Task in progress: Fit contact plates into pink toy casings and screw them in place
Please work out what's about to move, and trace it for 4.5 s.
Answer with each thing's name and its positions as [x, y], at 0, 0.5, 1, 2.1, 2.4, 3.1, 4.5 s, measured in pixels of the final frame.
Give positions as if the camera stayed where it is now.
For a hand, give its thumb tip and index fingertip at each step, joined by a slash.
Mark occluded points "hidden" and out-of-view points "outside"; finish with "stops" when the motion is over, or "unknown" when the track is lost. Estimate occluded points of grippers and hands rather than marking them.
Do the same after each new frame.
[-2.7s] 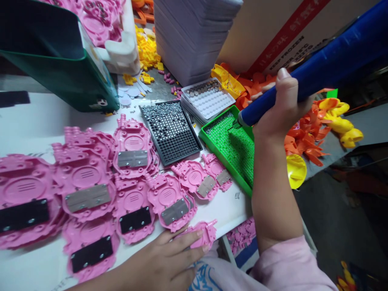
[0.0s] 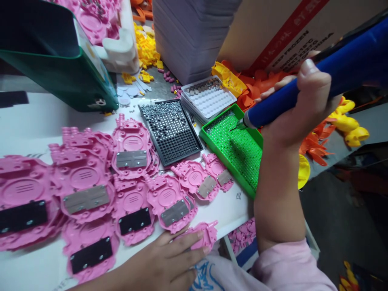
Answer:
blue electric screwdriver: [318, 81] [316, 81] [308, 92] [293, 104] [285, 99] [281, 101] [279, 105]
metal tweezers: hidden [343, 40] [342, 42] [323, 45] [304, 47] [298, 48] [294, 51]
right hand: [310, 65]/[311, 67] [310, 68]/[305, 70] [321, 71]/[311, 58] [317, 88]/[316, 55] [282, 86]/[275, 62] [279, 86]/[277, 61] [273, 94]/[276, 62]

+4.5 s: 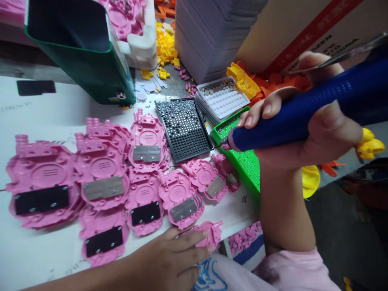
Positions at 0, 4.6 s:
blue electric screwdriver: [312, 112] outside
left hand: [197, 287]/[205, 277] [196, 272]/[199, 272]
right hand: [311, 100]/[313, 67] outside

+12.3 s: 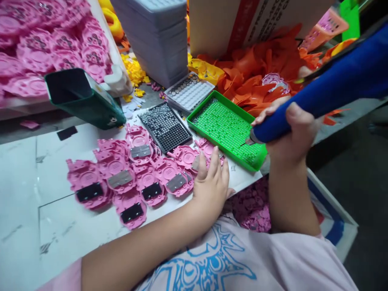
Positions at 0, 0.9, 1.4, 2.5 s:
blue electric screwdriver: hidden [315, 80] [331, 80] [274, 142]
metal tweezers: hidden hidden [313, 64] [284, 112]
pink toy casing with grey plate: [211, 154] [212, 155] [215, 159] [226, 169]
left hand: [233, 189]/[226, 160] [236, 187]/[228, 161] [234, 183]/[229, 171] [232, 195]/[237, 181]

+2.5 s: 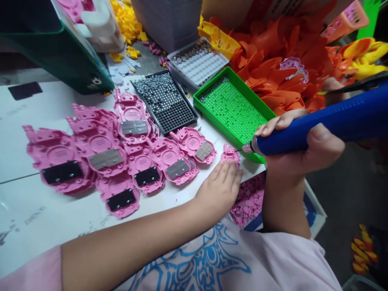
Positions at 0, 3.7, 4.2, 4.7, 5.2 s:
metal tweezers: [355, 85] hidden hidden hidden [349, 79]

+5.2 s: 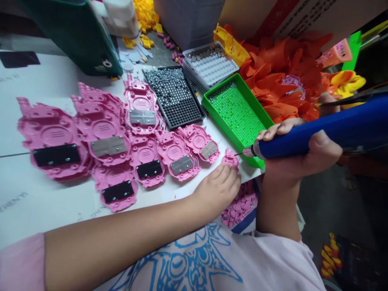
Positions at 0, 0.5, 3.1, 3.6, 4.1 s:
blue electric screwdriver: [321, 134] [299, 139] [366, 117] [343, 152] [327, 151]
metal tweezers: [355, 99] [321, 109] hidden [387, 119] [352, 122]
pink toy casing with grey plate: [201, 143] [201, 143] [229, 170] stops
left hand: [235, 186]/[239, 176] [236, 187]/[239, 175] [241, 199]/[242, 195] [239, 195]/[238, 192] [240, 197]/[239, 193]
right hand: [317, 132]/[289, 133] [287, 145]/[270, 139] [350, 115]/[319, 119] [349, 159]/[335, 136] [315, 154]/[297, 146]

